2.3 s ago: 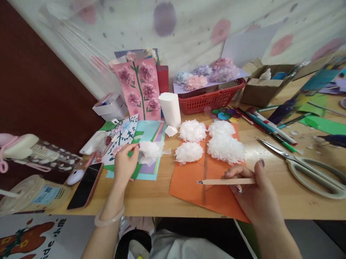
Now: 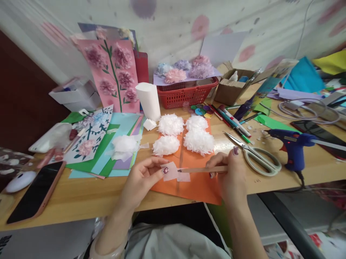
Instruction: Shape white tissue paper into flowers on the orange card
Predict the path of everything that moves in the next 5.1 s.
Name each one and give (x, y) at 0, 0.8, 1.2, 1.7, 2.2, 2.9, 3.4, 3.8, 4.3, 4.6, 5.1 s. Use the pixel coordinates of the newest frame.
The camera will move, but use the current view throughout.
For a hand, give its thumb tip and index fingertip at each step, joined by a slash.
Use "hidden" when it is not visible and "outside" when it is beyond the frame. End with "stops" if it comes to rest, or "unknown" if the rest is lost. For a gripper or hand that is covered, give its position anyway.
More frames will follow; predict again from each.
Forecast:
wooden pencil: (203, 170) (203, 172) (207, 170) (208, 173) (213, 169) (203, 150) (204, 152) (201, 152) (195, 147) (200, 147) (213, 165)
white tissue square: (170, 171) (181, 173) (182, 174) (183, 174) (188, 169) (182, 144) (181, 146) (181, 146) hidden hidden hidden
left hand: (167, 169)/(167, 163) (177, 177)/(178, 164) (176, 174)/(177, 160) (181, 173)/(179, 157) (174, 169)/(166, 152) (173, 149)/(169, 135) (173, 143)/(174, 132) (173, 142)/(174, 131) (160, 173)/(164, 169) (157, 174)/(162, 170) (176, 169)/(174, 173)
right hand: (233, 148)/(208, 169) (234, 145)/(213, 170) (238, 146)/(218, 170) (239, 148)/(216, 171) (244, 147)/(217, 167) (217, 138)/(198, 151) (220, 139)/(201, 153) (214, 139)/(197, 154) (202, 128)/(193, 147) (215, 125)/(197, 147) (244, 144)/(214, 163)

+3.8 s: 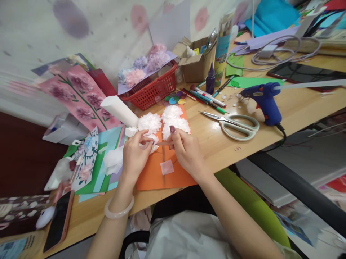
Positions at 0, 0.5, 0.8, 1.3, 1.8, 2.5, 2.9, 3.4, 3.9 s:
wooden pencil: (168, 142) (159, 140) (161, 140) (183, 151) (180, 159) (179, 160) (179, 159) (182, 158) (181, 157)
white tissue square: (167, 167) (167, 167) (167, 167) (167, 169) (159, 168) (161, 167) (159, 167) (159, 168) (155, 169)
left hand: (150, 141)/(149, 131) (146, 173)/(150, 168) (146, 174)/(150, 169) (160, 165)/(160, 169) (158, 165)/(152, 158) (158, 165)/(151, 155) (158, 168)/(153, 157) (161, 168)/(154, 155) (156, 167)/(150, 156)
right hand: (171, 127)/(168, 145) (154, 122)/(161, 141) (162, 116)/(163, 139) (201, 121)/(186, 148) (195, 125)/(184, 155) (201, 124)/(187, 155) (204, 122)/(187, 154) stops

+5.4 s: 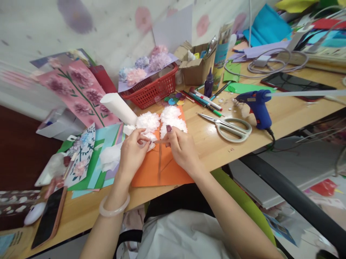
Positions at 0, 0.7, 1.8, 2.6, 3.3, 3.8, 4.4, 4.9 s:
wooden pencil: (164, 142) (169, 144) (171, 152) (170, 152) (170, 152) (169, 153) (170, 159) (167, 158)
white tissue square: hidden hidden hidden (115, 167) (113, 171) (142, 172) (151, 167) (148, 168)
left hand: (148, 142)/(146, 130) (113, 157)/(115, 149) (102, 165)/(106, 162) (110, 168)/(110, 168) (113, 167)/(114, 168) (133, 170)/(132, 162) (147, 168)/(148, 157) (146, 169)/(146, 157)
right hand: (167, 127)/(165, 143) (183, 126)/(173, 145) (185, 132)/(176, 153) (184, 133)/(176, 154) (183, 133)/(177, 154) (186, 127)/(176, 151) stops

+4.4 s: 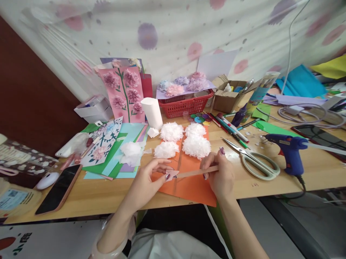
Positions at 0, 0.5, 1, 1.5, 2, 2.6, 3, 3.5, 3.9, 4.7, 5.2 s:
wooden pencil: (196, 173) (193, 171) (195, 171) (195, 170) (198, 158) (195, 159) (190, 158) (185, 154) (193, 158) (197, 168) (194, 169)
white tissue square: (172, 174) (170, 175) (172, 175) (172, 174) (183, 154) (178, 154) (177, 153) hidden hidden hidden hidden
left hand: (168, 174)/(171, 164) (169, 174)/(169, 163) (171, 174)/(169, 161) (171, 174)/(169, 162) (167, 163)/(163, 152) (170, 150)/(172, 141) (170, 151)/(173, 142) (155, 167)/(157, 160) (152, 170)/(156, 164) (131, 142)/(132, 144) (155, 166)/(152, 164)
right hand: (220, 148)/(205, 172) (219, 148)/(203, 169) (222, 147)/(206, 169) (219, 146)/(203, 169) (217, 147)/(200, 160) (209, 149)/(195, 162) (199, 150)/(191, 163) (189, 140)/(186, 156) (213, 142)/(197, 160) (222, 150)/(205, 167) (221, 150)/(201, 168)

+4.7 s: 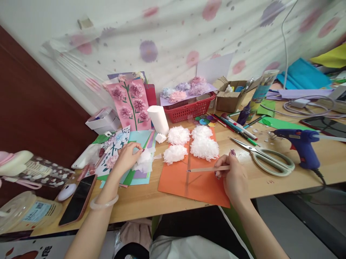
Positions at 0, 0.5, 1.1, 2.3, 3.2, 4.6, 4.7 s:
wooden pencil: (209, 169) (206, 171) (207, 179) (210, 178) stops
white tissue square: hidden (170, 178) (185, 181) (186, 184) (186, 175) (190, 185) (190, 185)
left hand: (142, 150)/(142, 151) (168, 170)/(165, 169) (184, 179)/(182, 169) (187, 178)/(184, 168) (183, 172)/(179, 161) (187, 179)/(187, 165) (188, 180)/(187, 167)
right hand: (232, 149)/(217, 168) (231, 150)/(213, 169) (231, 152)/(215, 175) (233, 151)/(222, 175) (233, 151)/(222, 172) (234, 151)/(225, 174) (235, 151)/(224, 173)

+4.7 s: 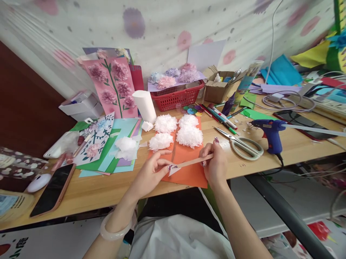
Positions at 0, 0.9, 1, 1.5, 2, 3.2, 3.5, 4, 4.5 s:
wooden pencil: (192, 162) (192, 161) (193, 162) (191, 160) (186, 145) (182, 143) (181, 144) (180, 143) (170, 143)
white tissue square: (174, 170) (172, 168) (172, 167) (171, 167) (171, 145) (169, 143) (169, 143) hidden hidden
left hand: (171, 165)/(171, 153) (176, 167)/(171, 152) (176, 166)/(171, 152) (173, 165)/(168, 151) (161, 159)/(156, 148) (164, 141)/(163, 131) (163, 142)/(163, 132) (156, 158)/(160, 156) (157, 163)/(163, 162)
right hand: (216, 137)/(205, 158) (216, 138)/(205, 158) (216, 138)/(205, 158) (214, 138)/(203, 157) (206, 128)/(192, 146) (196, 130)/(186, 145) (191, 131)/(184, 146) (192, 127)/(185, 145) (177, 127)/(176, 143)

